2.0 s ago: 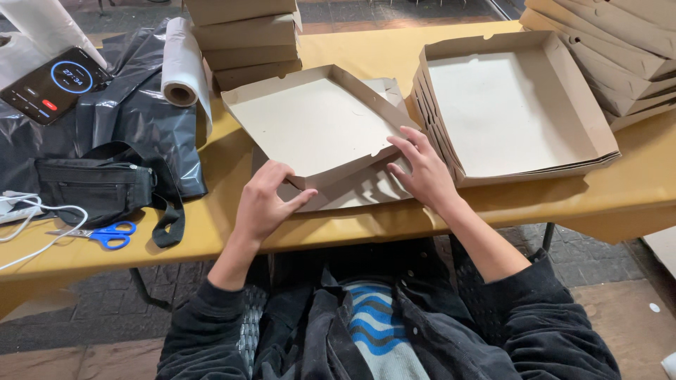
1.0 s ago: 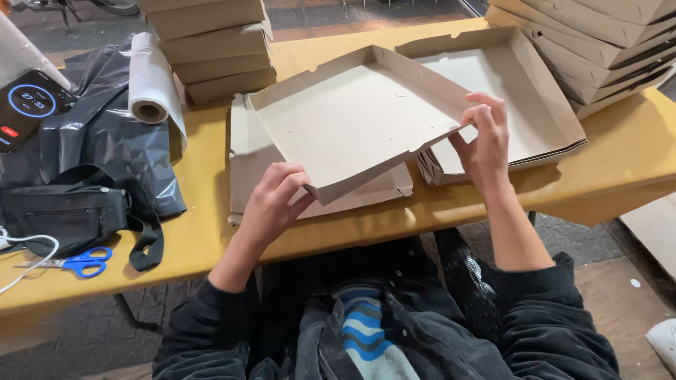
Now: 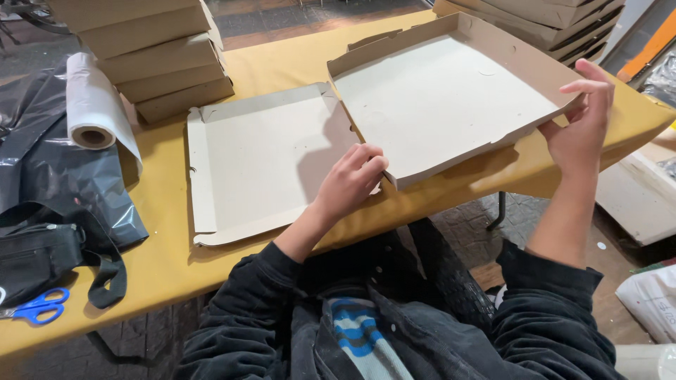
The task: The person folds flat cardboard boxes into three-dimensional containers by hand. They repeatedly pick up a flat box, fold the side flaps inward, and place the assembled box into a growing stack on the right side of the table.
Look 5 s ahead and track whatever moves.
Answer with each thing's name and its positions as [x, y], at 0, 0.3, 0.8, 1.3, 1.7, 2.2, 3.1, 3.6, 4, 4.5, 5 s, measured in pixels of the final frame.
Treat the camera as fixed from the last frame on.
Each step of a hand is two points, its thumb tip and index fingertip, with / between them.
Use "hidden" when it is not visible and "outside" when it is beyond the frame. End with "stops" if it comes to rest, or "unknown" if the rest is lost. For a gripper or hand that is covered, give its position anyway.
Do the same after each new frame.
shallow brown cardboard box: [449, 100] [450, 104] [464, 128] [449, 98] [446, 94] [463, 109] [460, 109] [450, 107] [446, 105] [440, 111] [437, 104]
left hand: [377, 163]/[381, 168] [405, 178]/[401, 177] [411, 196]/[414, 193] [393, 177]/[395, 128] [404, 165]/[400, 130] [416, 162]/[407, 151] [411, 127]/[406, 114] [371, 82]/[367, 52] [353, 63]/[361, 36] [360, 57]/[364, 61] [351, 51]/[354, 48]
right hand: [532, 103]/[566, 88] [536, 125]/[565, 102] [562, 167]/[585, 147] [543, 124]/[555, 92] [546, 97]/[555, 85] [597, 97]/[571, 92] [581, 100]/[559, 96] [532, 103]/[549, 84] [506, 79]/[516, 56] [510, 62]/[484, 44] [492, 73]/[486, 61]

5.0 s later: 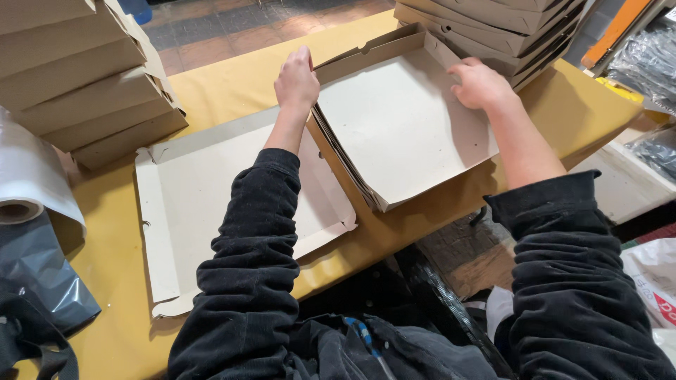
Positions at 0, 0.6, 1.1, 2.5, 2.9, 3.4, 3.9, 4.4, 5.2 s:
shallow brown cardboard box: [404, 121] [407, 118] [410, 122] [401, 103] stops
left hand: [306, 72]/[308, 69] [393, 144]/[383, 128] [393, 207]/[381, 204] [384, 177]/[378, 172] [386, 177]/[380, 172] [378, 187]/[380, 171] [379, 186]/[375, 174] [378, 188]/[371, 164] [374, 182]/[368, 173]
right hand: [456, 86]/[450, 72] [492, 116]/[489, 106] [512, 117]/[513, 103] [502, 107]/[509, 91] [500, 109]/[506, 93] [504, 112]/[508, 95] [505, 106]/[508, 95] [409, 174]/[406, 155] [411, 167]/[413, 161]

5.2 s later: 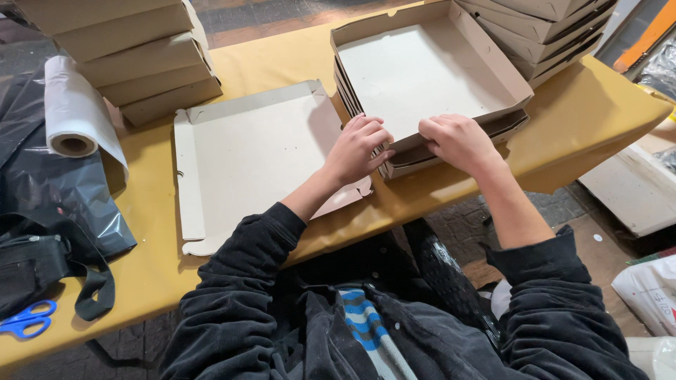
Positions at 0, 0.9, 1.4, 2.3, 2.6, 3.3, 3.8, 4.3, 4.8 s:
shallow brown cardboard box: [264, 164] [264, 164] [264, 164] [264, 164] [260, 160] [256, 153] stops
left hand: [394, 152]/[389, 143] [370, 130]/[366, 109] [312, 225]/[310, 198] [292, 226]/[292, 215] [287, 212]/[295, 203] [261, 195]/[278, 175] [272, 200]/[287, 181] stops
right hand: [431, 143]/[433, 136] [405, 151]/[404, 139] [336, 174]/[333, 163] [328, 194]/[319, 175] [334, 192]/[327, 170] [345, 152]/[341, 130] [331, 161]/[321, 151] [337, 156]/[339, 132] [331, 169]/[320, 147]

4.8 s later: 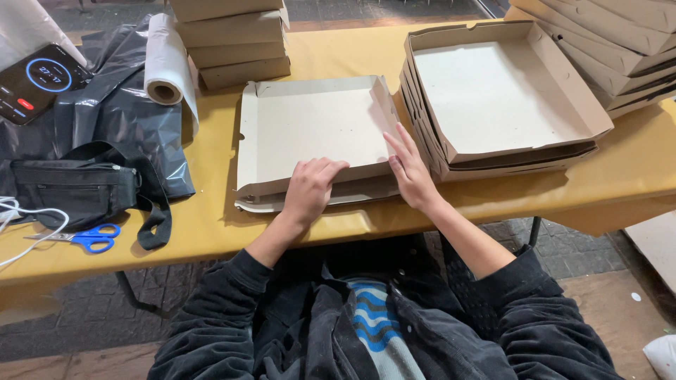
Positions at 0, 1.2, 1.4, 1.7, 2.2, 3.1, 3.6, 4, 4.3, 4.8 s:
left hand: [329, 178]/[348, 164] [260, 202]/[256, 197] [259, 194]/[262, 191] [269, 202]/[272, 201] [323, 221]/[327, 221] [329, 216]/[350, 186] [329, 220]/[348, 186] [303, 202]/[303, 188] [287, 190]/[284, 184] [257, 190]/[266, 188]
right hand: [391, 156]/[383, 135] [400, 154]/[414, 134] [391, 160]/[403, 140] [376, 196]/[375, 160] [389, 175]/[392, 145] [338, 214]/[333, 205] [331, 214]/[332, 203] [337, 218]/[340, 203] [366, 201]/[365, 191] [404, 181]/[405, 176]

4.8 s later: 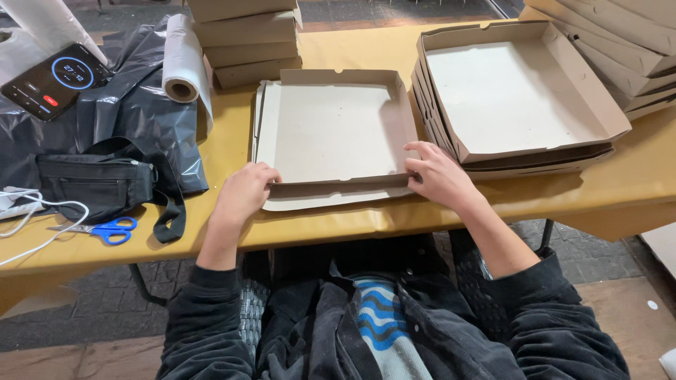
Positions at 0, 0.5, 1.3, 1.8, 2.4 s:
left hand: [267, 187]/[275, 185] [304, 206]/[309, 208] [315, 207]/[339, 185] [310, 209]/[338, 180] [317, 214]/[328, 188]
right hand: [413, 181]/[414, 175] [405, 169]/[403, 154] [338, 216]/[332, 209] [324, 210]/[319, 202] [333, 200]/[332, 192]

